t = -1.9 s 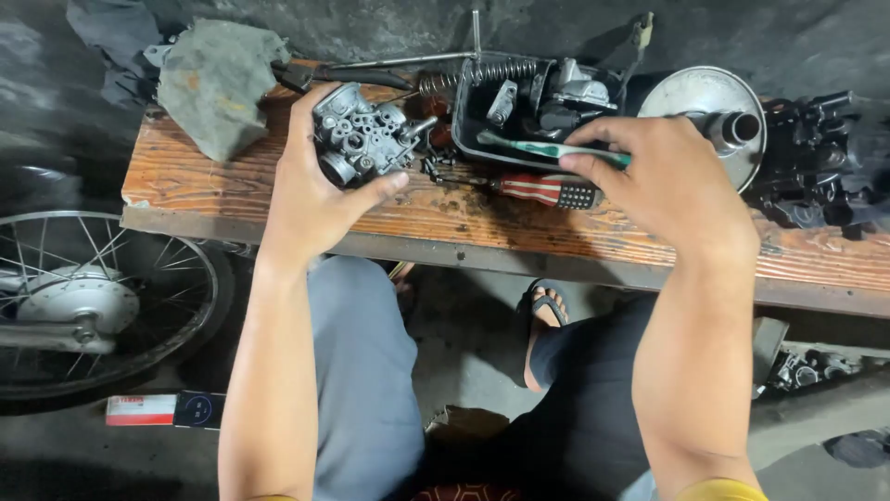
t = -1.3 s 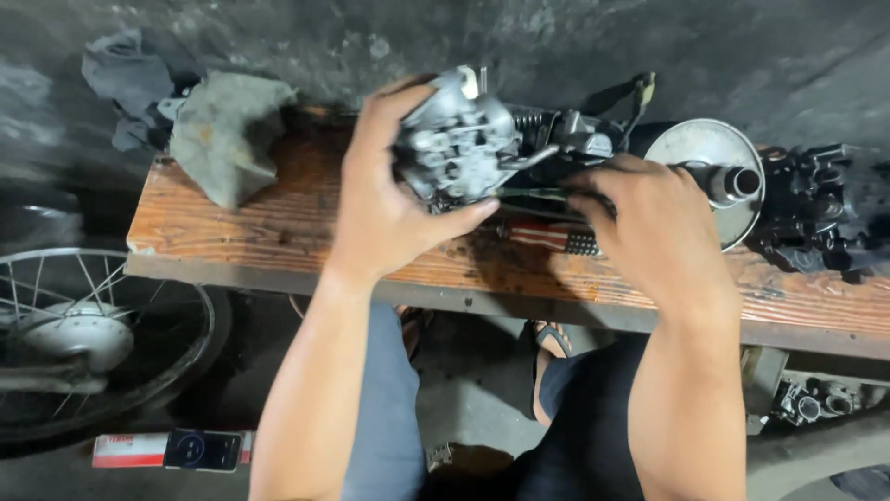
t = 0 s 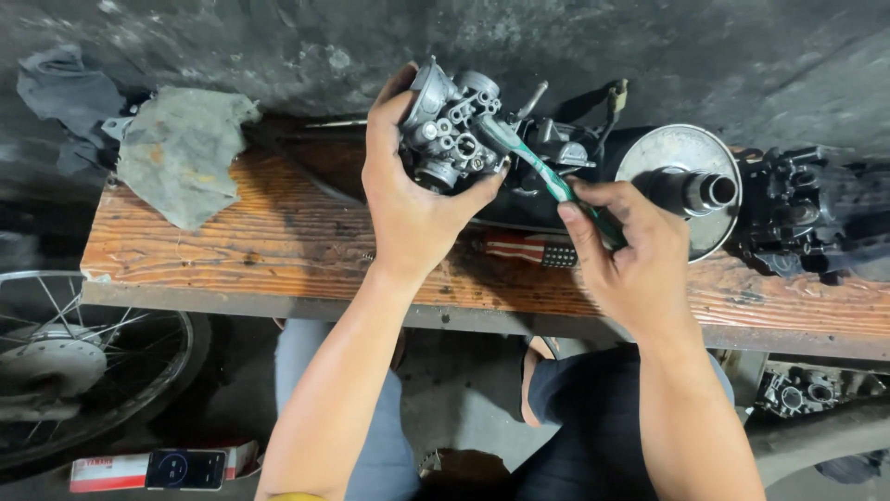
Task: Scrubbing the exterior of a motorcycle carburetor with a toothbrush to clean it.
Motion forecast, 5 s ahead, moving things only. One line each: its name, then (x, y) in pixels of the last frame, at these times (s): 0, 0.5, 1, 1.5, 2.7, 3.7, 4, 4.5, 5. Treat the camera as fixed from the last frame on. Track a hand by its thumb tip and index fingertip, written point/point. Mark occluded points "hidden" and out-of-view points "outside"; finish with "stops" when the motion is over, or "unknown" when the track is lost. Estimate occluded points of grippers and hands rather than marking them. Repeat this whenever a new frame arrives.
silver motorcycle carburetor: (453, 129) (451, 133) (437, 134) (436, 133) (435, 136) (434, 129) (435, 124) (466, 142) (459, 150)
green and white toothbrush: (553, 181) (570, 180) (542, 207) (512, 240) (544, 178) (549, 201) (578, 194) (536, 207) (592, 179)
left hand: (503, 167)/(423, 95) (507, 161)/(406, 104) (493, 159)/(384, 78) (481, 173)/(378, 103) (467, 168)/(387, 86) (469, 169)/(381, 76) (469, 177)/(372, 73) (494, 178)/(419, 79) (497, 185)/(416, 87)
right hand: (568, 207)/(578, 196) (584, 205)/(595, 194) (562, 230)/(564, 227) (504, 261)/(523, 275) (547, 201)/(560, 207) (561, 212)/(563, 187) (590, 207)/(608, 190) (554, 217)/(562, 218) (605, 200)/(627, 193)

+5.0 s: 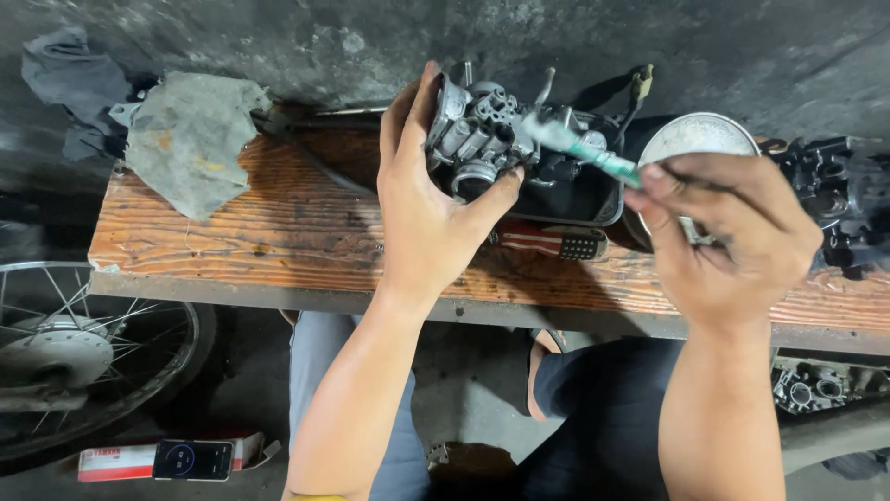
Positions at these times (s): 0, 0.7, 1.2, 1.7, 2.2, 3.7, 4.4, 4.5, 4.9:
silver motorcycle carburetor: (477, 136) (486, 145) (490, 144) (502, 148) (500, 155) (497, 135) stops
green and white toothbrush: (616, 167) (595, 158) (583, 181) (559, 185) (584, 173) (581, 194) (573, 203) (574, 204) (582, 212)
left hand: (515, 173)/(434, 69) (524, 173)/(450, 89) (524, 185)/(448, 82) (530, 193)/(458, 77) (539, 189)/(465, 86) (503, 194)/(488, 76) (509, 174)/(510, 83) (505, 173)/(509, 84) (523, 160)/(496, 86)
right hand: (629, 189)/(653, 181) (607, 174)/(624, 177) (599, 197)/(617, 202) (573, 196)/(586, 200) (594, 187)/(614, 194) (596, 198)/(615, 209) (585, 217)/(602, 223) (584, 218)/(602, 220) (595, 225)/(611, 224)

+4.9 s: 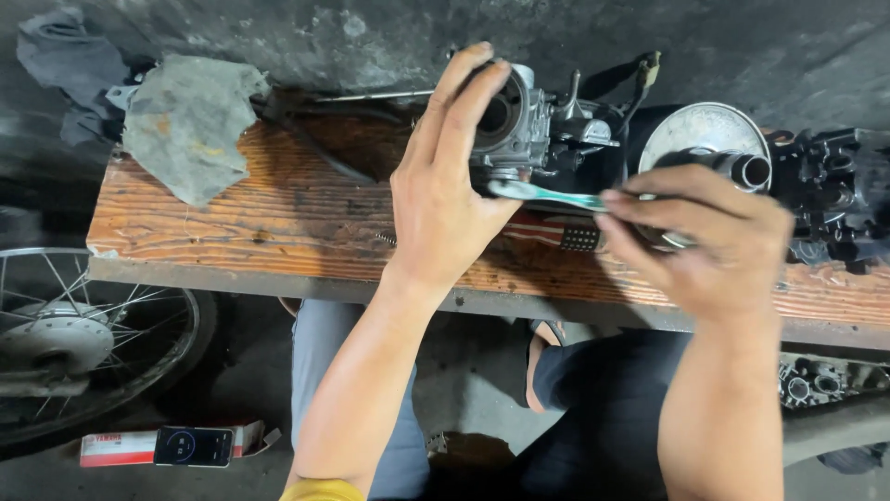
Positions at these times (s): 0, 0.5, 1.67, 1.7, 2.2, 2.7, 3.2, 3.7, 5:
silver motorcycle carburetor: (506, 122) (486, 123) (476, 129) (477, 130) (488, 131) (496, 133) (503, 141) (488, 132) (462, 117)
green and white toothbrush: (584, 202) (594, 187) (619, 152) (608, 161) (590, 160) (584, 151) (603, 144) (614, 168) (640, 154)
left hand: (526, 149)/(500, 70) (518, 159)/(447, 56) (527, 170)/(458, 90) (527, 170)/(460, 91) (541, 174)/(464, 89) (544, 178)/(467, 86) (537, 186)/(468, 79) (536, 176)/(467, 83) (521, 157)/(420, 70)
right hand: (597, 216)/(613, 214) (598, 187)/(598, 181) (623, 158)/(640, 155) (617, 167)/(633, 159) (601, 166)/(616, 170) (596, 159)/(611, 160) (613, 148)/(632, 155) (616, 165)/(639, 173) (672, 165)/(664, 166)

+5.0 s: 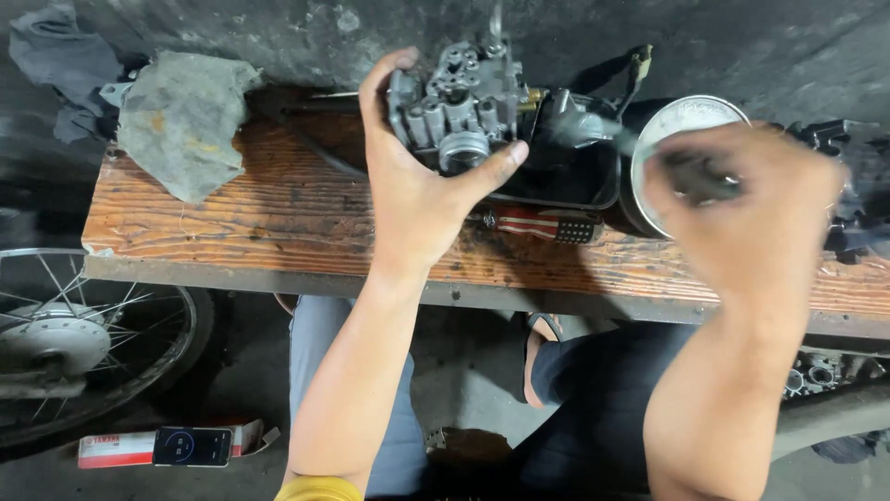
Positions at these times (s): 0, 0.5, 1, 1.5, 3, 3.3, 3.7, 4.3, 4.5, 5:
silver motorcycle carburetor: (456, 109) (468, 116) (486, 120) (507, 140) (506, 158) (524, 166) (533, 169) (505, 144) (488, 139) (477, 124)
green and white toothbrush: (633, 145) (574, 180) (605, 161) (590, 136) (584, 164) (577, 110) (553, 118) (669, 100) (645, 157) (630, 128)
left hand: (515, 147)/(414, 62) (517, 155)/(423, 62) (533, 163)/(459, 61) (540, 195)/(491, 63) (534, 220)/(510, 65) (528, 233)/(508, 102) (522, 236)/(525, 104) (528, 176)/(521, 84) (491, 197)/(507, 70) (496, 183)/(470, 48)
right hand: (664, 155)/(656, 156) (570, 181)/(575, 173) (616, 168)/(631, 156) (594, 140)/(617, 153) (594, 184)/(616, 178) (588, 99)/(608, 95) (571, 107)/(583, 100) (676, 112)/(698, 98) (654, 172)/(668, 149) (629, 135)/(654, 130)

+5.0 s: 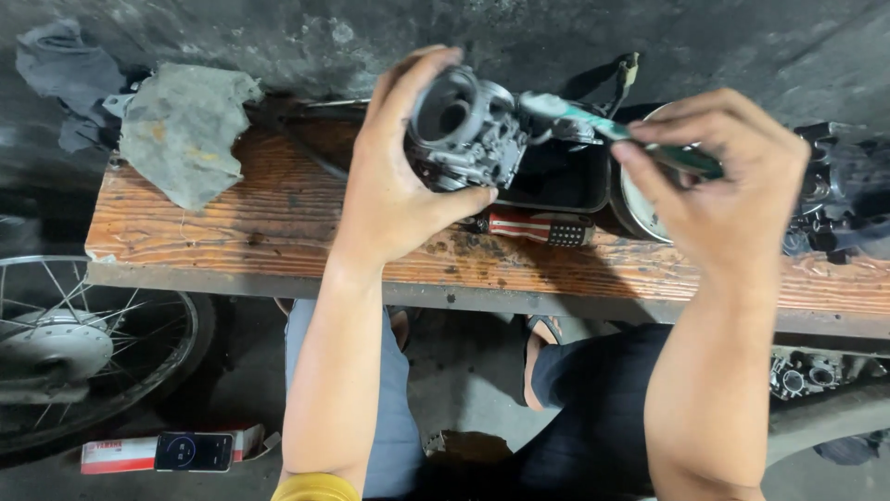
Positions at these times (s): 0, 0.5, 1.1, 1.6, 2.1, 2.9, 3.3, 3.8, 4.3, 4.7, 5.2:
silver motorcycle carburetor: (466, 129) (451, 119) (444, 114) (466, 125) (467, 120) (483, 134) (483, 125) (473, 125) (470, 125) (461, 119) (454, 117)
green and white toothbrush: (616, 132) (576, 192) (634, 148) (589, 138) (585, 147) (545, 140) (577, 130) (597, 118) (585, 136) (568, 147) (551, 171)
left hand: (486, 187)/(457, 58) (480, 175)/(421, 51) (483, 169)/(411, 52) (500, 174)/(435, 64) (504, 164)/(437, 61) (520, 150)/(463, 91) (511, 166)/(456, 69) (504, 169)/(447, 67) (508, 172)/(433, 67) (508, 162)/(412, 70) (498, 162)/(406, 70)
right hand: (615, 138)/(639, 133) (570, 197)/(575, 186) (634, 159)/(648, 140) (593, 151)/(612, 144) (597, 163)/(607, 153) (539, 172)/(561, 177) (582, 151)/(592, 137) (600, 130)/(617, 133) (590, 153)/(605, 149) (568, 175)/(587, 171) (560, 200)/(572, 196)

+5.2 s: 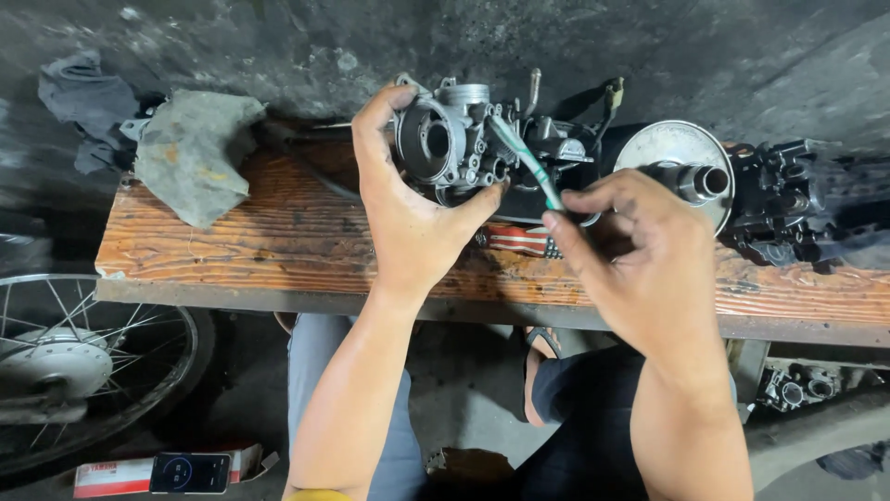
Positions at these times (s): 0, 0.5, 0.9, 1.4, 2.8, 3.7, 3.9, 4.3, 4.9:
silver motorcycle carburetor: (453, 139) (451, 143) (463, 144) (457, 137) (430, 135) (449, 123) (451, 126) (470, 139) (486, 140)
green and white toothbrush: (545, 188) (575, 189) (567, 168) (597, 149) (530, 180) (573, 168) (580, 161) (553, 140) (560, 146)
left hand: (495, 180)/(409, 97) (496, 180)/(408, 92) (510, 181)/(421, 103) (499, 173)/(403, 102) (484, 151)/(376, 127) (412, 131)/(403, 99) (422, 128)/(406, 99) (437, 126)/(436, 114) (447, 124)/(455, 112)
right hand: (553, 215)/(565, 211) (572, 210)/(589, 197) (570, 182)/(589, 192) (600, 158)/(620, 172) (529, 201)/(552, 210) (580, 188)/(581, 162) (583, 181)/(587, 160) (548, 162)/(564, 143) (558, 160)/(573, 167)

